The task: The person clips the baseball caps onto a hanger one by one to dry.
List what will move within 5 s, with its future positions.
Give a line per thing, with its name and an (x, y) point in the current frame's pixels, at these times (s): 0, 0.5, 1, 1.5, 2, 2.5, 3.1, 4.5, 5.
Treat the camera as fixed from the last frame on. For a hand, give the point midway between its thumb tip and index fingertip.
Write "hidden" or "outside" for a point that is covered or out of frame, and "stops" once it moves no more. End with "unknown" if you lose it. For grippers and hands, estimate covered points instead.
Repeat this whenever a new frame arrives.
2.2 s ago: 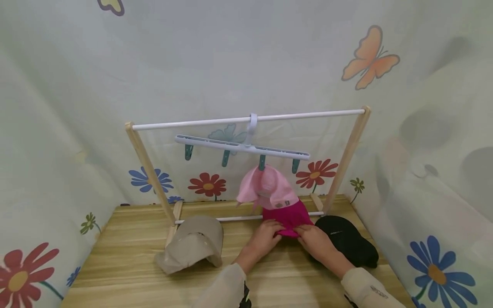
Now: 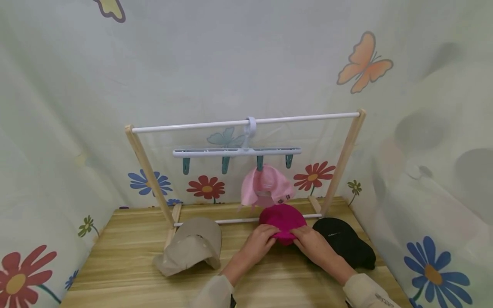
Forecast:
magenta baseball cap: (283, 222) (283, 223) (282, 226) (281, 232) (279, 237) (275, 236) (272, 235) (265, 234) (260, 234)
left hand: (281, 231) (281, 231) (281, 227) (278, 225) (276, 224) (274, 221) (270, 218) (263, 213) (258, 212)
right hand: (293, 234) (293, 233) (293, 230) (291, 228) (290, 225) (288, 222) (280, 222) (272, 217) (268, 218)

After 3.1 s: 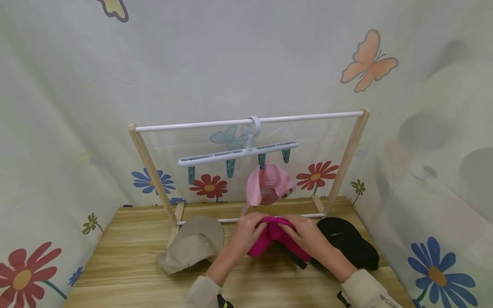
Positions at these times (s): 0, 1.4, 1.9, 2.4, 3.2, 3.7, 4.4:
magenta baseball cap: (274, 234) (267, 233) (262, 233) (256, 232) (248, 230) (243, 228) (237, 223)
left hand: (272, 217) (265, 212) (260, 212) (254, 211) (248, 210) (242, 208) (236, 204)
right hand: (282, 221) (274, 217) (270, 217) (264, 217) (256, 215) (250, 212) (248, 206)

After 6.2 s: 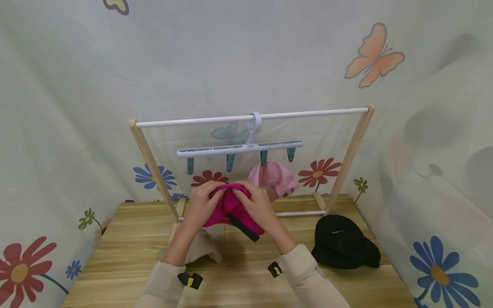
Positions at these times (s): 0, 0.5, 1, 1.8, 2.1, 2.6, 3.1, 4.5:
left hand: (231, 186) (232, 183) (232, 181) (231, 160) (236, 156) (242, 158) stops
right hand: (237, 187) (238, 184) (238, 183) (240, 181) (240, 182) (241, 182) (241, 183) (242, 177)

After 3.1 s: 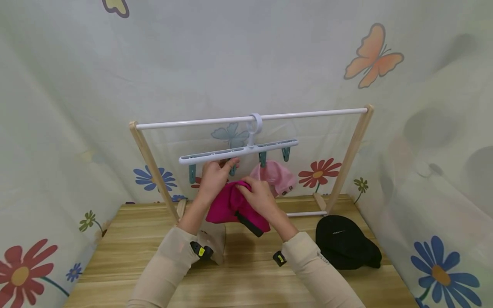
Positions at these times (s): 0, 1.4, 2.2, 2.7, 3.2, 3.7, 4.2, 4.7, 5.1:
magenta baseball cap: (234, 204) (239, 204) (239, 200) (240, 200) (239, 199) (241, 199) (243, 198) stops
left hand: (242, 158) (245, 160) (244, 160) (244, 161) (244, 161) (245, 161) (245, 162) (245, 164) (239, 172)
right hand: (242, 184) (242, 178) (242, 172) (242, 172) (242, 170) (243, 171) (244, 172) (246, 172) (254, 177)

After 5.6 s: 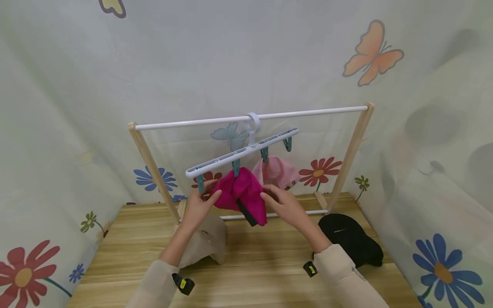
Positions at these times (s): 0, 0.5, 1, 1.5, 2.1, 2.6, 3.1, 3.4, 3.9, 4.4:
magenta baseball cap: (240, 192) (233, 186) stops
left hand: (224, 185) (209, 198) (214, 215) (234, 235) (248, 252) (250, 262) (244, 263) (237, 261) (219, 256) (206, 250)
right hand: (263, 192) (269, 211) (264, 223) (263, 232) (262, 236) (261, 239) (257, 240) (250, 241) (236, 244) (225, 241)

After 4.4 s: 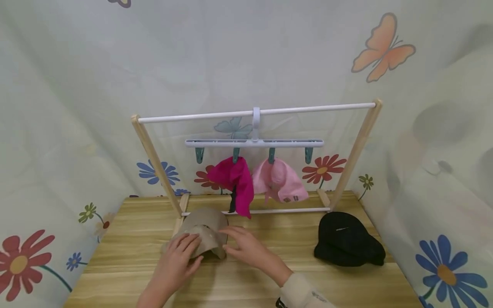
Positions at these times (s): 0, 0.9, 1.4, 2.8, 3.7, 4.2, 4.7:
left hand: (207, 245) (194, 248) (193, 247) (194, 245) (196, 246) (197, 240) (193, 237)
right hand: (226, 236) (211, 242) (203, 242) (202, 240) (204, 238) (206, 235) (205, 232)

